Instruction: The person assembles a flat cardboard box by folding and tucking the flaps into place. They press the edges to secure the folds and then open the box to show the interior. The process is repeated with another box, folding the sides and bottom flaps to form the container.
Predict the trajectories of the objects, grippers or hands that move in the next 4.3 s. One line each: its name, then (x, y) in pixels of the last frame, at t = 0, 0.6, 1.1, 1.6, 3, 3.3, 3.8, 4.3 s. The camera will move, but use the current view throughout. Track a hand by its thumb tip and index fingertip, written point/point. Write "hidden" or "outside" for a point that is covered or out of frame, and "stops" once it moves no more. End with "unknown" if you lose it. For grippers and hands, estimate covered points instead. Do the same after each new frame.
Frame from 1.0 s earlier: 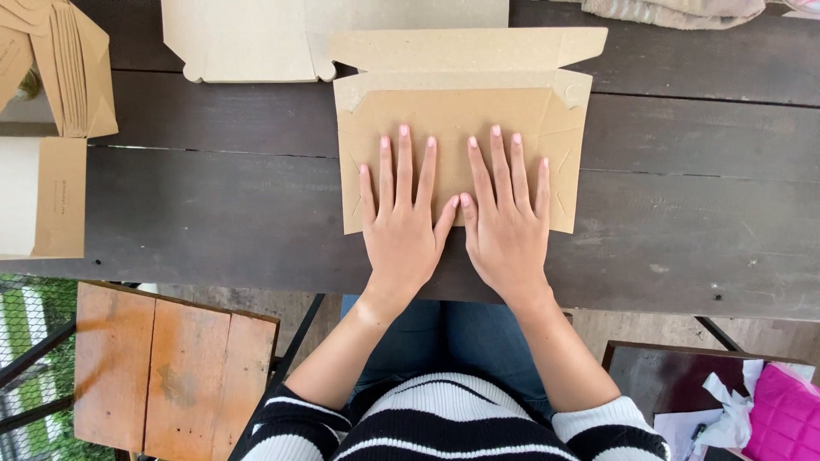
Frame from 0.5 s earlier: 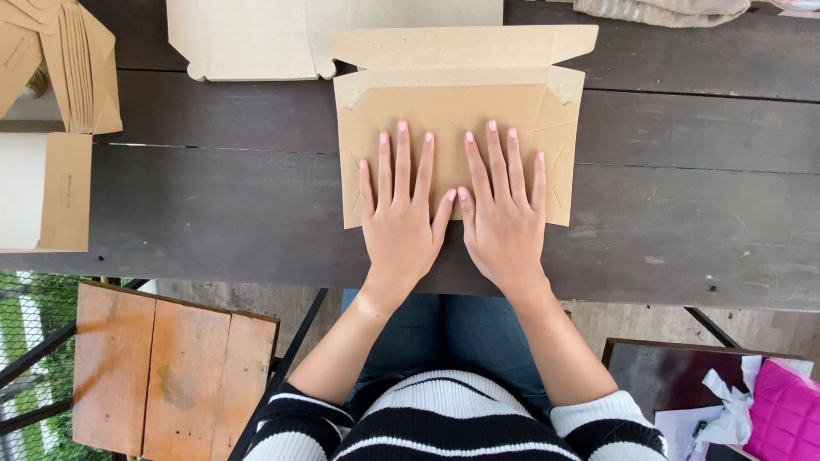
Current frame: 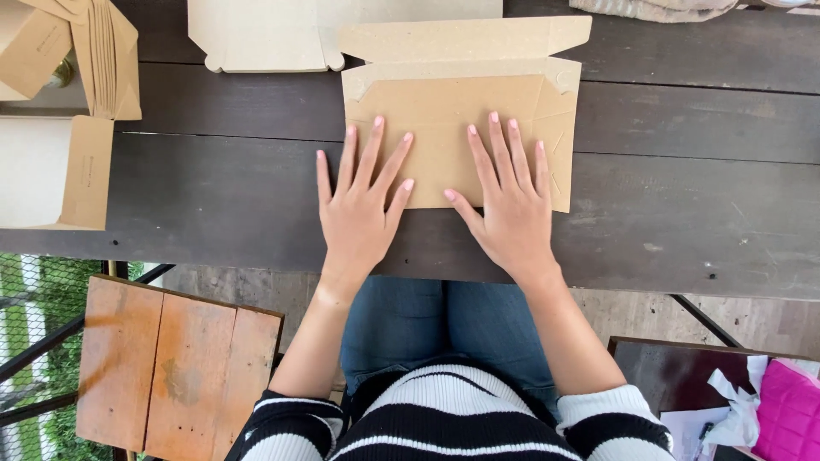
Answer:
brown cardboard box blank: (461, 118) (462, 114) (460, 113) (462, 116) (466, 117) (473, 143) (502, 240) (494, 215)
left hand: (411, 179)/(413, 136) (390, 172)/(396, 134) (389, 172)/(395, 135) (389, 172)/(390, 136) (375, 168)/(352, 128) (363, 207)/(297, 145) (481, 430)/(493, 426) (483, 262)/(494, 234)
right hand: (445, 190)/(468, 129) (498, 193)/(506, 141) (448, 194)/(429, 153) (395, 197)/(376, 151) (550, 194)/(594, 148) (572, 203)/(651, 149) (668, 196)/(632, 199) (616, 152)/(592, 142)

